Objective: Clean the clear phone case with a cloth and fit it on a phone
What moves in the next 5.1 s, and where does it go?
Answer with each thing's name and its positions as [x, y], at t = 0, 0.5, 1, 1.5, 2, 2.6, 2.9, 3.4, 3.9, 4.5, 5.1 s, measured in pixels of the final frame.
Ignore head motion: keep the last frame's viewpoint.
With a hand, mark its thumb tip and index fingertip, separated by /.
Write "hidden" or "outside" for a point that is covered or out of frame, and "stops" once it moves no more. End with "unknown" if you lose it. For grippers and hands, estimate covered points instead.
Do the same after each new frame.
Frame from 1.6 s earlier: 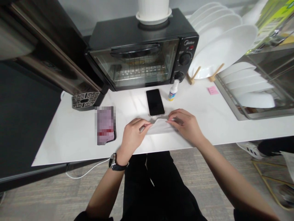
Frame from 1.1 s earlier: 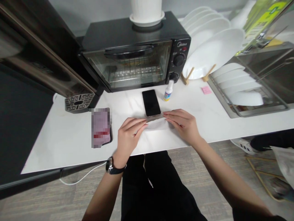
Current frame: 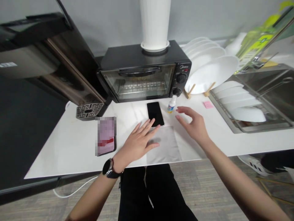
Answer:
small white spray bottle: [172, 105] [168, 112] [174, 108] [169, 111] [168, 117] [170, 127] [169, 132] [169, 132] [169, 132] [169, 126] [170, 127]
small clear bottle cap: [175, 98] hidden hidden hidden hidden hidden hidden hidden hidden [151, 110] [153, 109]
left hand: [158, 147]/[159, 128] [166, 110]/[165, 103] [148, 106]/[147, 113] [151, 108]/[148, 110] [151, 108]/[148, 110] [152, 108]/[149, 111] [152, 109]/[149, 111] [153, 109]/[149, 111] [154, 109]/[150, 111] [157, 110]/[152, 109] [158, 110]/[153, 107]
right hand: [180, 120]/[180, 109] [165, 115]/[164, 111] [171, 111]/[171, 108] [166, 117]/[162, 107] [165, 124]/[161, 116] [165, 136]/[168, 130] [165, 140]/[168, 133] [166, 137]/[167, 132] [165, 137]/[168, 133] [164, 132]/[166, 126] [165, 132]/[168, 129]

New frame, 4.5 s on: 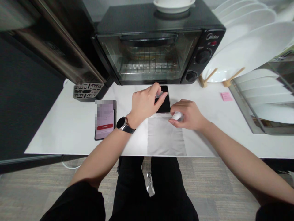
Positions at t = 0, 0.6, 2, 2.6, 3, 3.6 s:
small white spray bottle: [177, 116] [178, 117] [197, 94] [194, 90] [196, 90] [202, 85]
small clear bottle cap: [158, 95] [161, 94] [205, 83] [205, 81] [206, 79] [209, 78]
left hand: [166, 95]/[160, 93] [168, 96]/[162, 91] [168, 101]/[169, 89] [165, 104]/[161, 88] [162, 105]/[156, 82] [163, 108]/[164, 91]
right hand: [172, 122]/[174, 116] [173, 122]/[176, 119] [208, 85]/[189, 93] [198, 85]/[194, 82] [210, 84]/[215, 77] [177, 95]/[175, 82]

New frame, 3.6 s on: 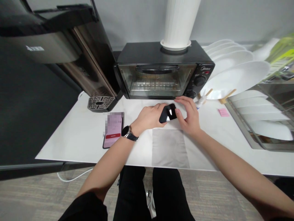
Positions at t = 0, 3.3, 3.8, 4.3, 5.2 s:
black smartphone: [168, 113] [170, 104] [169, 106] [169, 115] [166, 117]
clear phone case: [168, 114] [180, 108] [179, 119] [176, 123] [156, 139]
left hand: [166, 121]/[167, 107] [176, 117]/[169, 93] [171, 115]/[169, 96] [172, 125]/[174, 116] [158, 154]/[148, 132]
right hand: [178, 111]/[177, 101] [191, 104]/[182, 107] [195, 107]/[185, 112] [190, 107]/[180, 112] [179, 149]/[177, 137]

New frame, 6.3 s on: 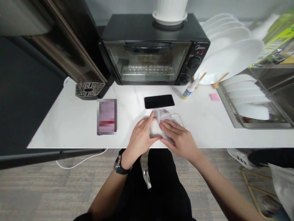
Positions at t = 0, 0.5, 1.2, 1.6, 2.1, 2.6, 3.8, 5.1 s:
gray cleaning cloth: [163, 118] [168, 117] [156, 125] [175, 116] [180, 118] [173, 123] [179, 119] [166, 117]
right hand: [165, 142]/[163, 126] [166, 137]/[168, 121] [157, 144]/[156, 129] [171, 133]/[172, 121] [177, 133]/[175, 124] [176, 140]/[172, 131] [177, 136]/[175, 127] [163, 134]/[164, 121]

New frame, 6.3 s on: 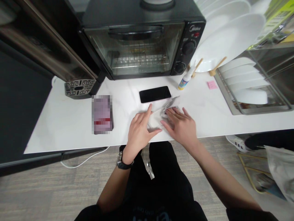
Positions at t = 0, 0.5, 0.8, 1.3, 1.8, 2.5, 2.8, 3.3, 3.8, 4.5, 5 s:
gray cleaning cloth: [166, 110] [172, 110] [154, 117] [164, 112] [165, 115] [172, 113] [157, 116] [163, 114] [171, 111] [158, 117] [172, 112]
clear phone case: [161, 117] [162, 116] [165, 113] [160, 117] [161, 117] [162, 116] [167, 114] [162, 118] [161, 115] [165, 117] [161, 118]
right hand: [166, 124]/[166, 113] [174, 123]/[171, 115] [153, 137]/[151, 125] [164, 124]/[165, 112] [169, 130]/[166, 122] [173, 128]/[169, 120] [155, 135]/[154, 119] [162, 131]/[161, 117] [169, 127]/[169, 113] [157, 134]/[157, 118] [170, 124]/[171, 113]

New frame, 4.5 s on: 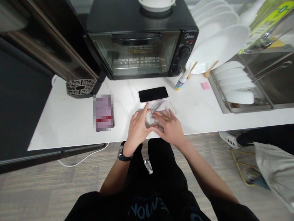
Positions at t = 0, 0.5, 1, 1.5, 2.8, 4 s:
gray cleaning cloth: [156, 114] [169, 110] [168, 112] [166, 115] [170, 114] [166, 116]
right hand: [155, 129]/[156, 116] [167, 121]/[168, 111] [169, 123]/[167, 117] [170, 127]/[166, 120] [169, 125]/[166, 115] [166, 129]/[162, 120]

